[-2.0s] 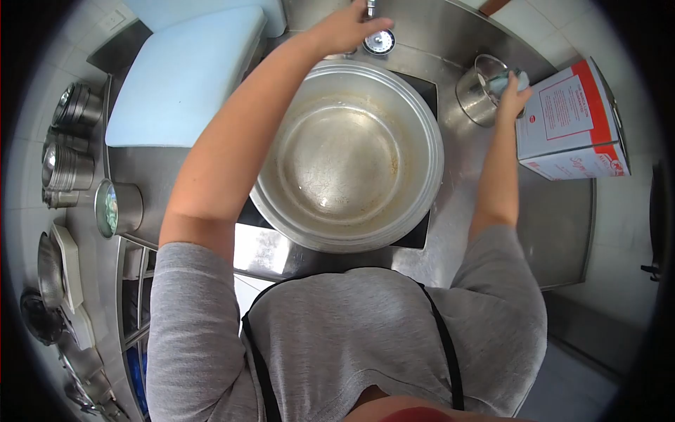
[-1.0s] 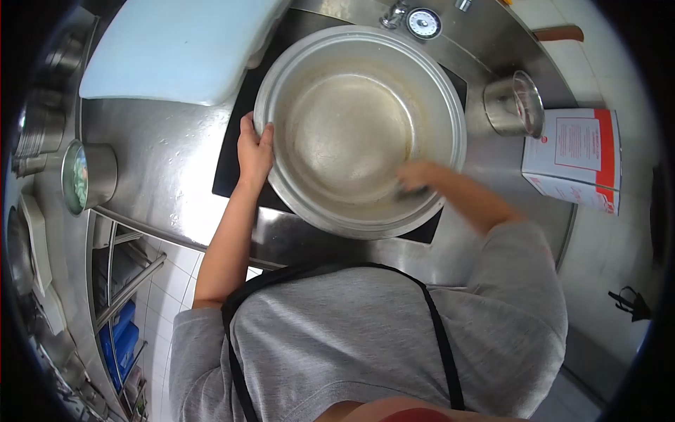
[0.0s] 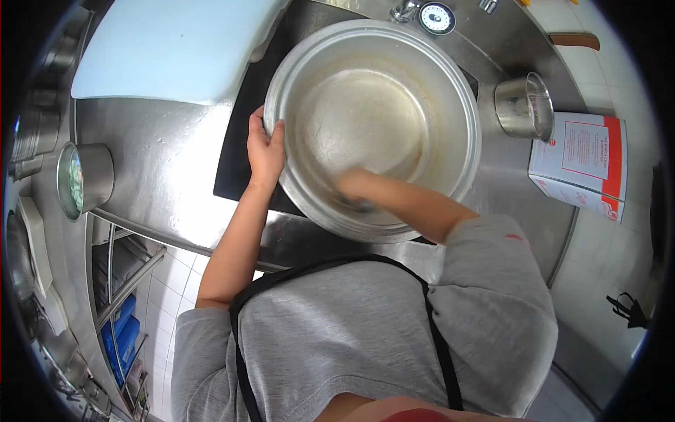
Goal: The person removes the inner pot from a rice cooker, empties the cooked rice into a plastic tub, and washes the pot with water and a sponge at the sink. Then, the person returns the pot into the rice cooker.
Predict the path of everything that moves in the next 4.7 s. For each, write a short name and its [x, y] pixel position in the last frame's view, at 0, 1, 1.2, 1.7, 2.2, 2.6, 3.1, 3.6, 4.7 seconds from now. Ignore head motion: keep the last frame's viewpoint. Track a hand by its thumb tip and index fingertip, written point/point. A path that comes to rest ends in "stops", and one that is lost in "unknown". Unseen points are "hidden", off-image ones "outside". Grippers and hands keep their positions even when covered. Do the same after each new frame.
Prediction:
green-grey sponge: [356, 200] [312, 150] [359, 74] [330, 106] [312, 96] [362, 202] [419, 169] [297, 112] [537, 111]
left hand: [281, 121]/[270, 107] [282, 122]/[271, 107] [283, 123]/[273, 108] [282, 123]/[271, 107] [281, 123]/[270, 109] [282, 122]/[271, 108] [281, 122]/[270, 108] [282, 122]/[269, 106] [283, 148]/[269, 131]
right hand: [359, 179]/[357, 173] [320, 149]/[315, 143] [365, 79]/[363, 71] [347, 124]/[340, 108] [332, 115]/[321, 97] [358, 179]/[360, 177] [409, 192]/[411, 183] [309, 107]/[310, 104] [428, 26]/[444, 10]

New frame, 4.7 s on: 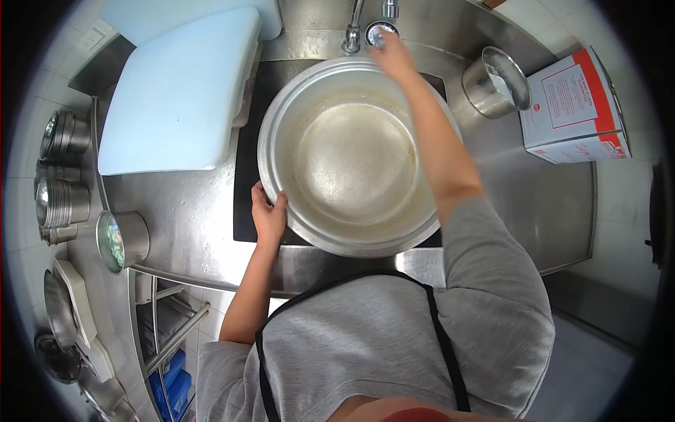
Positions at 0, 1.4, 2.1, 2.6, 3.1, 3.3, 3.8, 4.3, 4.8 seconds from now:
large metal inner pot: [360, 157] [358, 161] [344, 154] [346, 157] [347, 155] [346, 155] [347, 156] [357, 160] [379, 161]
left hand: [281, 191]/[267, 180] [273, 204]/[248, 186] [280, 203]/[265, 187] [285, 208]/[267, 189] [285, 207]/[266, 187] [286, 207]/[266, 188] [287, 208]/[264, 187] [281, 200]/[277, 208] [271, 192]/[272, 196]
right hand: [370, 49]/[379, 28] [374, 136]/[374, 133] [355, 116]/[355, 112] [318, 115]/[316, 116] [308, 123]/[307, 122] [327, 215]/[324, 211] [362, 117]/[364, 111] [426, 109]/[438, 97] [453, 83]/[459, 68]

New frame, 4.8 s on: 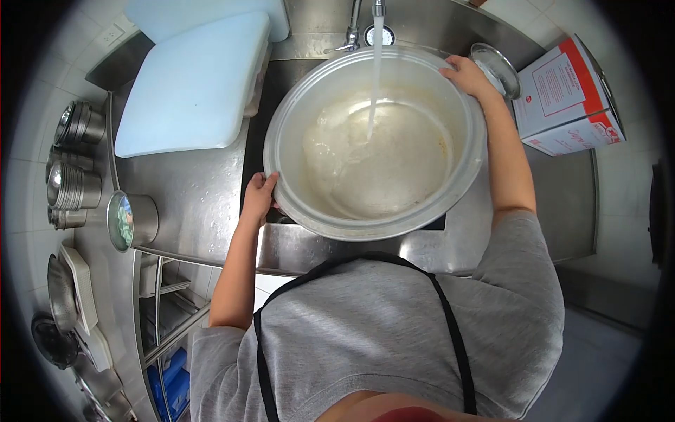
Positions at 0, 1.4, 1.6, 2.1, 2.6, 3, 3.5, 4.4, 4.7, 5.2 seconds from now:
large metal inner pot: [374, 143] [286, 94] [321, 89] [333, 125] [366, 140] [359, 146] [376, 150] [363, 142] [359, 143] [354, 145]
left hand: [276, 171]/[276, 177] [468, 170]/[460, 136] [494, 170]/[492, 135] [460, 146]/[432, 117] [294, 192]/[284, 187] [282, 196]/[274, 189] [273, 171]/[269, 171] [295, 184]/[287, 180] [294, 184]/[287, 180] [293, 185]/[279, 183]
right hand: [441, 73]/[447, 61] [321, 86]/[314, 85] [318, 93]/[312, 92] [344, 94]/[346, 90] [423, 77]/[424, 60] [424, 82]/[425, 64] [440, 83]/[435, 68] [428, 89]/[429, 80] [409, 91]/[407, 83] [372, 198]/[370, 196]

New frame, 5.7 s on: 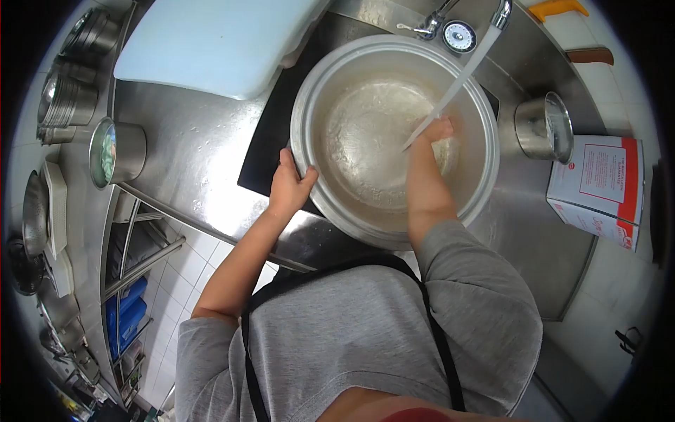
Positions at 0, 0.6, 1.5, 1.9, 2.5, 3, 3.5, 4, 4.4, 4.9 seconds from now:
right hand: [433, 110]/[433, 112] [411, 103]/[414, 99] [434, 166]/[434, 161] [437, 159]/[439, 157] [387, 208]/[386, 207] [389, 99]/[391, 90] [368, 205]/[363, 199] [420, 113]/[422, 112] [334, 151]/[336, 152] [405, 110]/[407, 103]

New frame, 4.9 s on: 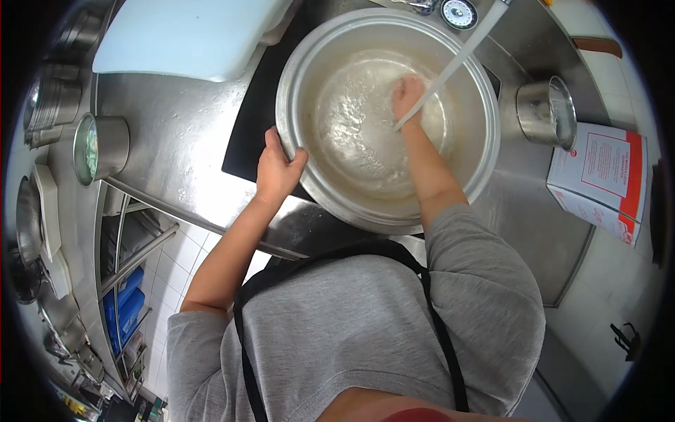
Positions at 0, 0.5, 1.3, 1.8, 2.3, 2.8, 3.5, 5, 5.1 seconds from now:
large metal inner pot: [388, 120] [389, 121] [386, 122] [383, 124] [382, 121] [384, 122] [389, 125] [357, 107] [352, 95]
left hand: [301, 149]/[280, 129] [301, 149]/[279, 128] [300, 149]/[278, 131] [299, 149]/[277, 133] [298, 145]/[271, 125] [298, 146]/[270, 125] [299, 147]/[274, 127] [636, 257]/[624, 143] [618, 311]/[627, 228]
right hand: [400, 87]/[402, 80] [378, 52]/[374, 51] [380, 70]/[381, 68] [319, 163]/[315, 158] [347, 82]/[343, 74] [341, 165]/[338, 162] [454, 24]/[454, 19] [374, 116]/[372, 110] [364, 115]/[362, 108]

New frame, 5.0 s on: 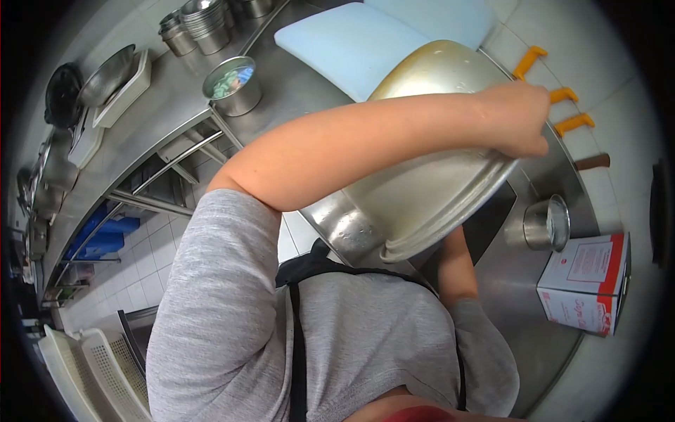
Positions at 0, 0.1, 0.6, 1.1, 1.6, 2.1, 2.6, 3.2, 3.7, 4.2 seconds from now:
large metal inner pot: [435, 156] [436, 147] [438, 162] [367, 210] [32, 240] [78, 192] [58, 228] [46, 252] [37, 274] [27, 259]
left hand: [537, 146]/[521, 123] [540, 159]/[526, 136] [505, 271]/[513, 258] [427, 369]/[440, 356] unknown
right hand: [428, 187]/[427, 185] [423, 183]/[422, 180] [416, 184]/[418, 179] [471, 174]/[479, 169] [368, 80]/[409, 75] [98, 125]/[99, 109] [59, 177]/[58, 170] [37, 211]/[39, 211] [26, 238]/[27, 241] unknown

